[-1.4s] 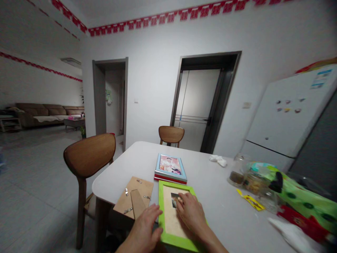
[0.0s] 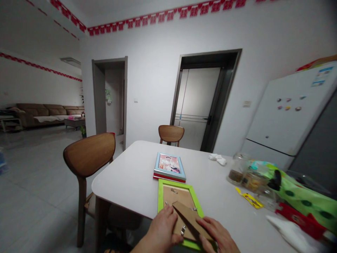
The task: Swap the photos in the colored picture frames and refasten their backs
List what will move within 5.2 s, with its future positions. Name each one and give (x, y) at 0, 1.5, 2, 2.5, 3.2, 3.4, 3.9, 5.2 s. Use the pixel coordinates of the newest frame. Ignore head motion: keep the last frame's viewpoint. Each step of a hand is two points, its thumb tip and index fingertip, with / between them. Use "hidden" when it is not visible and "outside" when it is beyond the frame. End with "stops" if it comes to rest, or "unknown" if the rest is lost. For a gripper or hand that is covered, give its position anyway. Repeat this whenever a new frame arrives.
green picture frame: (179, 211) (173, 210) stops
brown backing board of green frame: (180, 212) (173, 209) (173, 208) (173, 210) (174, 210) (174, 210) (174, 206) (173, 210)
left hand: (183, 242)/(181, 218) (168, 251)/(167, 225) (169, 246)/(168, 217) (169, 247)/(167, 225) (170, 249)/(167, 226) (169, 250)/(167, 224) (169, 245)/(168, 226) (169, 247)/(168, 224)

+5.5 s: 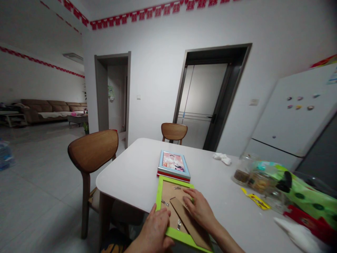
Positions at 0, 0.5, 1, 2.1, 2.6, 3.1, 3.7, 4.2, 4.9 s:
green picture frame: (179, 209) (180, 190) (204, 195) (225, 204) (229, 207) stops
brown backing board of green frame: (178, 208) (174, 185) hidden hidden hidden hidden hidden hidden hidden
light blue picture frame: (173, 163) (173, 163) (173, 163) (173, 163) (173, 163) (185, 175) (179, 214) (178, 215) (175, 209)
brown backing board of blue frame: hidden hidden hidden hidden hidden hidden (178, 212) (177, 212) (174, 205)
left hand: (173, 245)/(174, 216) (182, 222)/(178, 214) (192, 215)/(183, 198) (194, 203)/(188, 191) (167, 179)/(164, 179) (179, 194)/(179, 180) (193, 249)/(198, 240) outside/(180, 226) (170, 246)/(168, 230)
right hand: (186, 195)/(184, 190) (180, 203)/(170, 205) (224, 202)/(220, 193) (230, 196)/(228, 192) (177, 178)/(175, 174) (195, 179)/(188, 171) (197, 215)/(192, 206) (194, 212)/(189, 206) (176, 231)/(170, 228)

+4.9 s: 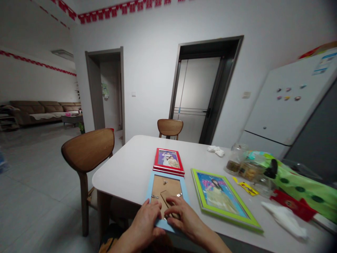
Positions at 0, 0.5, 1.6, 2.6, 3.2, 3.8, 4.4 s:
light blue picture frame: (168, 200) (167, 201) (171, 206) (172, 223) (174, 202) (174, 197) (177, 203)
brown backing board of blue frame: (167, 197) (166, 197) (170, 205) (160, 190) (143, 189) (128, 188) (128, 188)
pink photo with cream paper insert: hidden hidden hidden hidden (173, 201) (172, 190) (149, 190)
left hand: (165, 235)/(163, 221) (165, 236)/(163, 221) (167, 245)/(165, 223) (148, 191)/(148, 181) unknown
right hand: (170, 221)/(165, 218) (166, 216)/(164, 217) (168, 186)/(164, 182) (168, 192)/(167, 184) (192, 203)/(193, 191) (185, 189)/(191, 175) (194, 204)/(194, 194)

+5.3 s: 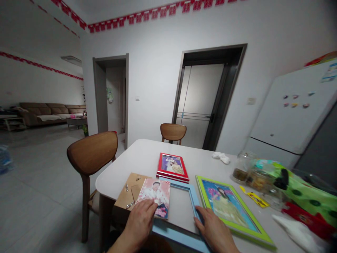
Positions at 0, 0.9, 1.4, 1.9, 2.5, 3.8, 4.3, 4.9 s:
brown backing board of blue frame: (133, 193) (133, 193) (133, 193) (133, 193) (133, 191) (177, 204) (174, 205) (174, 204)
pink photo with cream paper insert: (154, 198) (180, 207) (178, 206) (178, 208) (179, 209) hidden hidden hidden
left hand: (149, 214)/(159, 204) (168, 230)/(166, 207) (171, 233)/(171, 217) (170, 236)/(171, 220) (127, 210)/(131, 194) (172, 244)/(174, 222) (170, 239)/(171, 218) (170, 244)/(171, 224)
right hand: (198, 216)/(195, 207) (195, 201)/(189, 192) (190, 199)/(188, 194) (188, 204)/(185, 199) (138, 210)/(138, 197) (177, 227)/(172, 221) (179, 231)/(174, 233) (165, 200)/(163, 204)

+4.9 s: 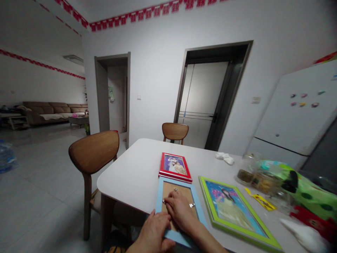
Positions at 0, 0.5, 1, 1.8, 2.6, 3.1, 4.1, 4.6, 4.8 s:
light blue picture frame: (179, 209) (177, 209) (178, 210) (178, 210) (177, 210) (180, 212) (188, 196) (183, 193) (198, 204)
brown backing board of blue frame: (179, 207) (177, 207) (177, 208) (177, 209) (178, 210) (179, 210) (186, 190) hidden hidden
pink photo with cream paper insert: hidden hidden hidden hidden hidden hidden hidden (183, 192) (197, 202)
left hand: (173, 247)/(174, 226) (172, 246)/(173, 226) (172, 247)/(173, 228) (172, 248)/(173, 226) (172, 252)/(172, 228) (172, 247)/(174, 225) (177, 229)/(175, 227) (167, 202)/(165, 185) (183, 226)/(179, 213)
right hand: (168, 201)/(166, 204) (165, 201)/(164, 208) (168, 195)/(165, 195) (173, 188)/(171, 189) (174, 180)/(174, 181) (193, 205)/(188, 209) (187, 202)/(175, 208) (197, 195)/(199, 185) (214, 198)/(216, 190)

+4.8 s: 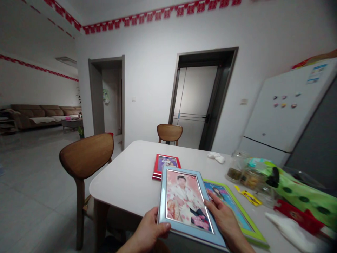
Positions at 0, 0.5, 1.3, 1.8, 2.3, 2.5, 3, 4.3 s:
light blue picture frame: (187, 204) (231, 203) (229, 207) stops
pink photo with cream paper insert: (186, 202) (231, 201) (229, 206) stops
red picture frame: (166, 164) (166, 164) (166, 164) (168, 172) (174, 181) (178, 177) (167, 209) (166, 214)
left hand: (173, 226)/(171, 214) (220, 224)/(214, 213) (182, 206)/(181, 195) (165, 190)/(163, 189) (167, 190)/(163, 186) (167, 194)/(170, 185) (191, 242)/(201, 231) outside/(170, 236)
right hand: (204, 198)/(207, 189) (244, 201)/(242, 198) (184, 185)/(181, 176) (166, 186)/(163, 183) (165, 193)/(163, 182) (184, 182)/(183, 171) (189, 220)/(185, 217) (164, 191)/(163, 188)

